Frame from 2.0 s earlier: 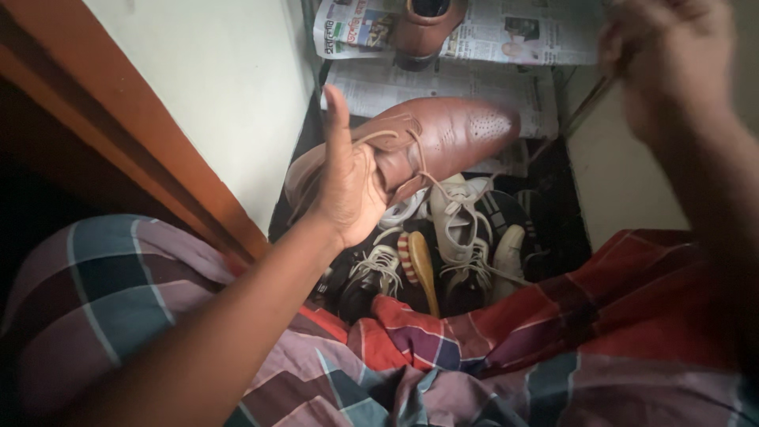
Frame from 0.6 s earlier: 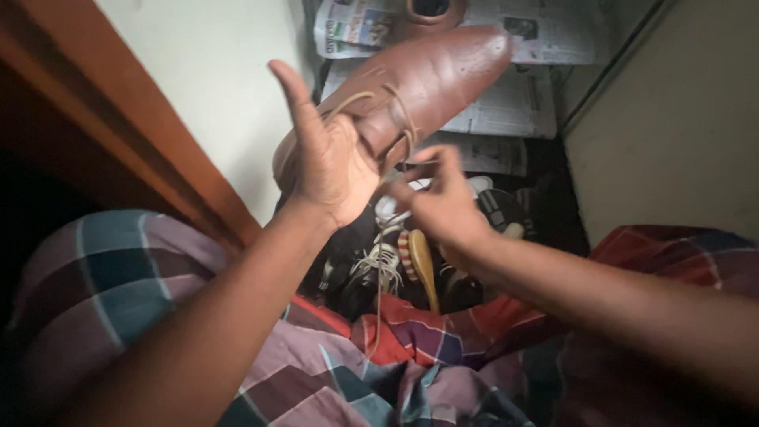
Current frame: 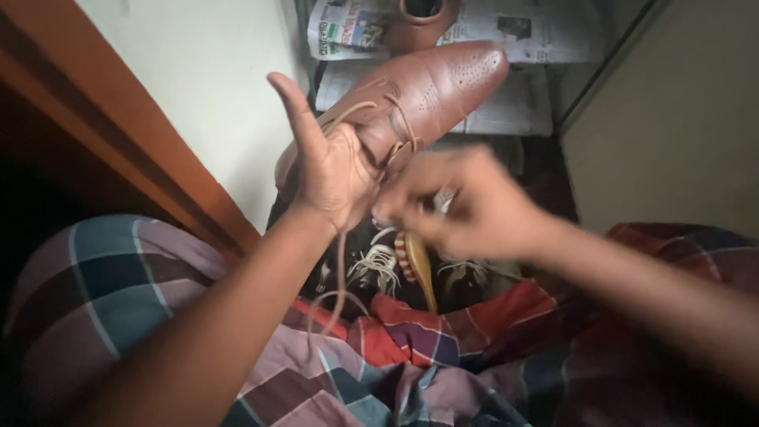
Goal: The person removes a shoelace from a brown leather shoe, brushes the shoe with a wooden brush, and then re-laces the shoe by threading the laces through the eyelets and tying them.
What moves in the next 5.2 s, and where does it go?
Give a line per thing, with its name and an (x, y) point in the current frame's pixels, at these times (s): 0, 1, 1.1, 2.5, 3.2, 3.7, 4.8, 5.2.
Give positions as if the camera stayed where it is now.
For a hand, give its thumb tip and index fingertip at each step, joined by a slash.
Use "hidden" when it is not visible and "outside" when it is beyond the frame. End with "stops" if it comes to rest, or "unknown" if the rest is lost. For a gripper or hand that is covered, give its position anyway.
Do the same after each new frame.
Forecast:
brown leather shoe: (397, 115) (442, 179) (447, 180) (464, 186) (431, 125) (426, 125) (401, 94) (412, 96)
brown shoelace: (368, 204) (427, 125) (432, 121) (398, 122) (438, 116) (449, 121) (449, 75) (456, 75)
left hand: (264, 79)/(400, 89) (444, 187)/(465, 204) (448, 191)/(466, 200) (438, 151)/(488, 146) (396, 117)/(454, 137) (451, 154)/(487, 140) (281, 33)/(433, 39) (279, 32)/(446, 44)
right hand: (398, 205)/(385, 201) (448, 136)/(444, 138) (450, 135)/(444, 135) (427, 133)/(425, 122) (450, 130)/(440, 135) (464, 117)/(464, 139) (487, 94)/(495, 103) (497, 92)/(504, 91)

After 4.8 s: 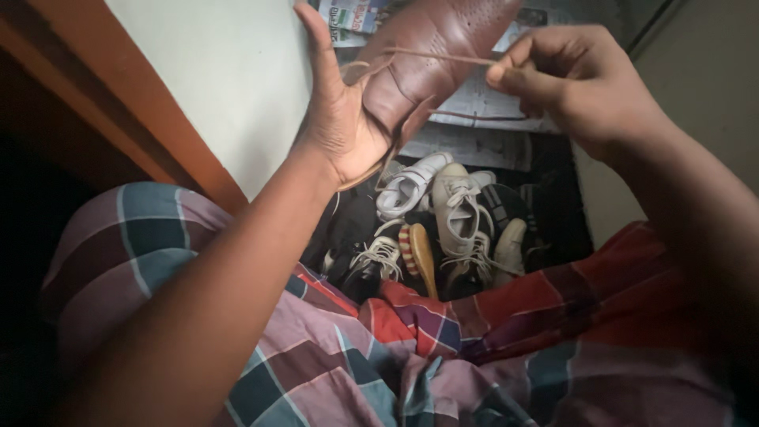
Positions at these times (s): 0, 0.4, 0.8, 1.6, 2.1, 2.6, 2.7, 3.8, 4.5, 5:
brown leather shoe: (409, 77) (420, 78) (417, 82) (444, 180) (442, 178) (444, 197) (444, 196) (451, 190) (432, 140) (404, 101)
brown shoelace: (457, 58) (463, 59) (466, 49) (473, 141) (442, 148) (440, 173) (450, 145) (436, 151) (439, 118) (385, 155)
left hand: (288, 12)/(440, 21) (286, 11)/(454, 26) (281, 9)/(447, 29) (382, 92)/(460, 147) (384, 100)/(464, 139) (428, 134)/(485, 173) (432, 135)/(487, 174) (378, 109)/(481, 150) (366, 97)/(454, 136) (288, 64)/(411, 51)
right hand: (496, 77)/(504, 87) (506, 75)/(513, 74) (513, 63)/(506, 51) (493, 165)/(494, 158) (468, 149)/(464, 126) (438, 159)/(431, 149) (438, 145)/(433, 144) (445, 128)/(456, 119) (446, 125)/(444, 126) (402, 204)/(407, 214)

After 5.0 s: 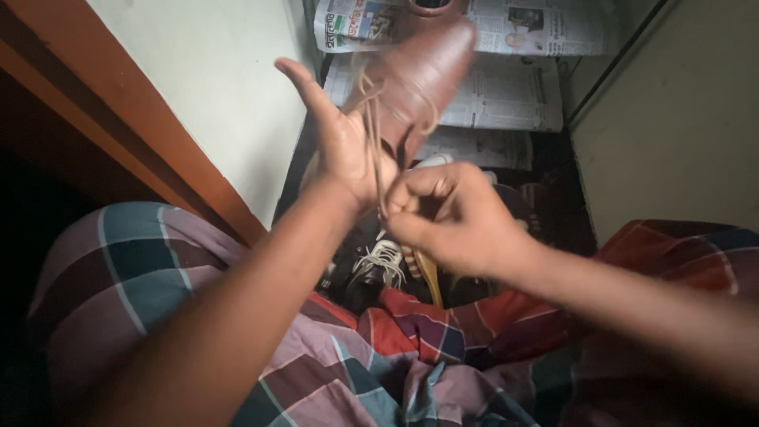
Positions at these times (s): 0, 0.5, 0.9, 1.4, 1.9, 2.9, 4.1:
brown leather shoe: (397, 104) (402, 112) (403, 117) (409, 116) (415, 119) (412, 91) (462, 182)
brown shoelace: (377, 160) (403, 154) (397, 157) (386, 166) (407, 155) (401, 152) (468, 164)
left hand: (277, 67)/(404, 53) (297, 69)/(423, 75) (315, 75)/(438, 83) (297, 76)/(422, 95) (321, 71)/(446, 92) (278, 62)/(415, 63) (423, 118)/(500, 139)
right hand: (395, 210)/(401, 220) (440, 119)/(437, 114) (416, 140)/(419, 140) (402, 190)/(399, 195) (418, 124)/(419, 132) (438, 126)/(434, 111) (464, 62)/(460, 67)

